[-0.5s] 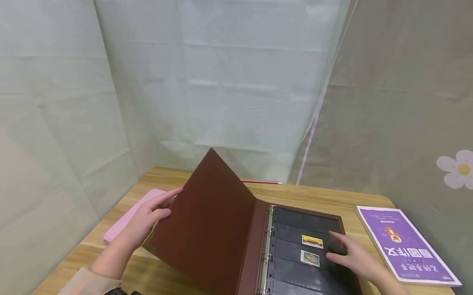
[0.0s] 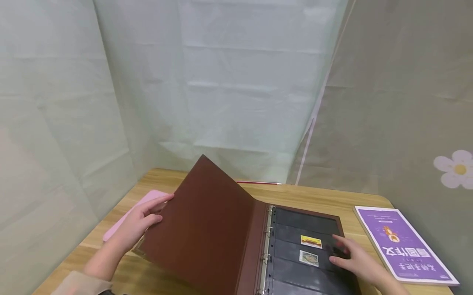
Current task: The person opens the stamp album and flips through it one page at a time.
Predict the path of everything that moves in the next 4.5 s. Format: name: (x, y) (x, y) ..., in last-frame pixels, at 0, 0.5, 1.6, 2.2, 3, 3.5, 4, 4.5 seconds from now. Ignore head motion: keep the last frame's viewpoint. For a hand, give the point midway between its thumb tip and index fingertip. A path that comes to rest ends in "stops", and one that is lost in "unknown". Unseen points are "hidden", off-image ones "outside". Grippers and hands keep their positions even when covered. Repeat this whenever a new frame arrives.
left hand: (159, 207) (152, 215) (150, 233) (152, 238) (153, 247) stops
right hand: (324, 249) (328, 250) (329, 249) (331, 247) (330, 243) (331, 241) (332, 241) (336, 238)

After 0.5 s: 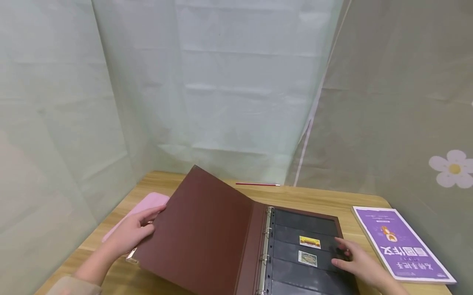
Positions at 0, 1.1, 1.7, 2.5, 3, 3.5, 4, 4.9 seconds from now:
left hand: (152, 217) (150, 235) (151, 240) (153, 249) (153, 251) (152, 250) (156, 249) (157, 248)
right hand: (326, 250) (328, 249) (329, 247) (329, 243) (330, 241) (331, 241) (335, 238) (336, 235)

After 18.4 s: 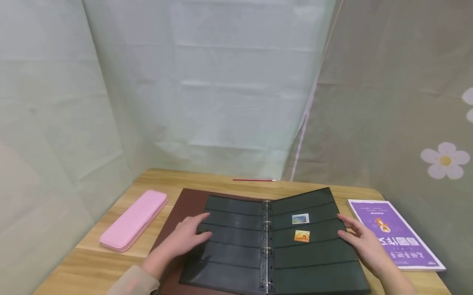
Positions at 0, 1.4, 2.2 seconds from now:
left hand: (202, 223) (210, 221) (219, 214)
right hand: (330, 224) (311, 194) (291, 186)

